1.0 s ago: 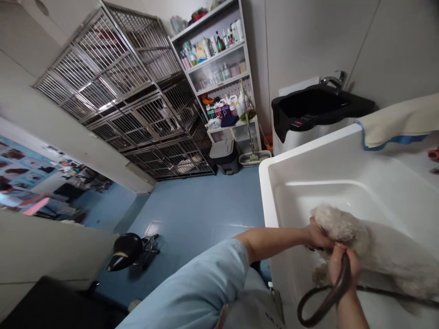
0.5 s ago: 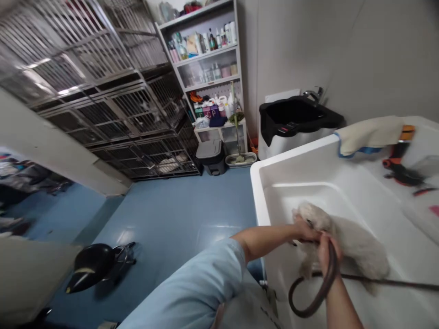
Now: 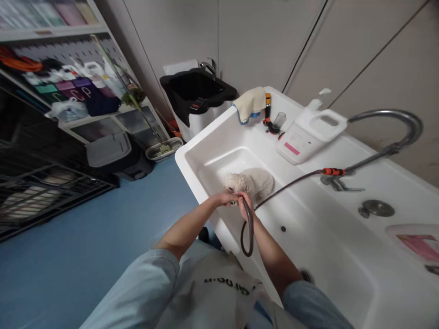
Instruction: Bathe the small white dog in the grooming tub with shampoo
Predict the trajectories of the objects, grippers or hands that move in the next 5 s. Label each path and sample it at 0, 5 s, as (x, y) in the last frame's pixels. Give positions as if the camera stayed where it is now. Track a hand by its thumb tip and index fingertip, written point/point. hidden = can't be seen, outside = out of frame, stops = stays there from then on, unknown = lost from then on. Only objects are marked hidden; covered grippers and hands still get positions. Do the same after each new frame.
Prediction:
right hand: (238, 196)/(238, 198) (249, 208)/(245, 206)

